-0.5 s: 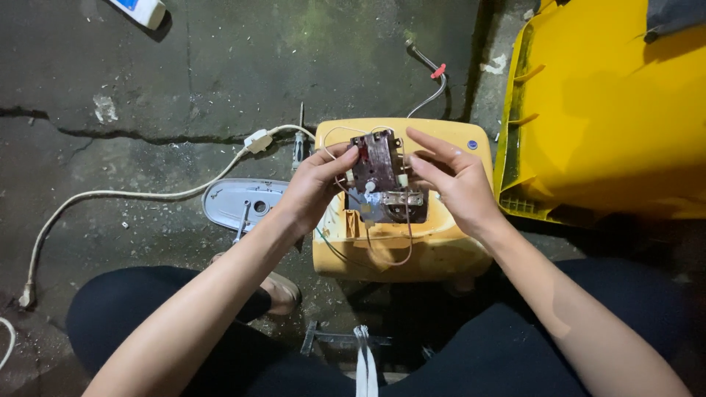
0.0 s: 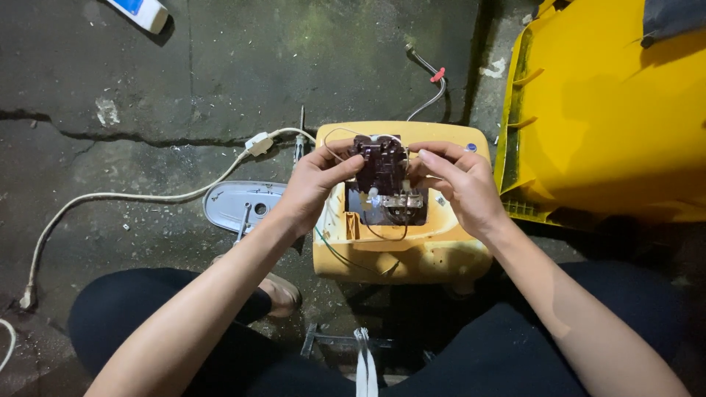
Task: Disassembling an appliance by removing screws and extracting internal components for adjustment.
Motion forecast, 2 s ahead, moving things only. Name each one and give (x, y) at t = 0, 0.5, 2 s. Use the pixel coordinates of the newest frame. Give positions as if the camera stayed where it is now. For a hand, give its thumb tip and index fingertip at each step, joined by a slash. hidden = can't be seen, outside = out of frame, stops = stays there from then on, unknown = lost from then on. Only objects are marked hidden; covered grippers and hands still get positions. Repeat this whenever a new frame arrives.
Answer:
dark brown thermostat module with wires: (379, 164) (386, 170) (419, 142)
right hand: (423, 153)/(411, 145) (386, 189)/(394, 164) (424, 151)/(432, 143)

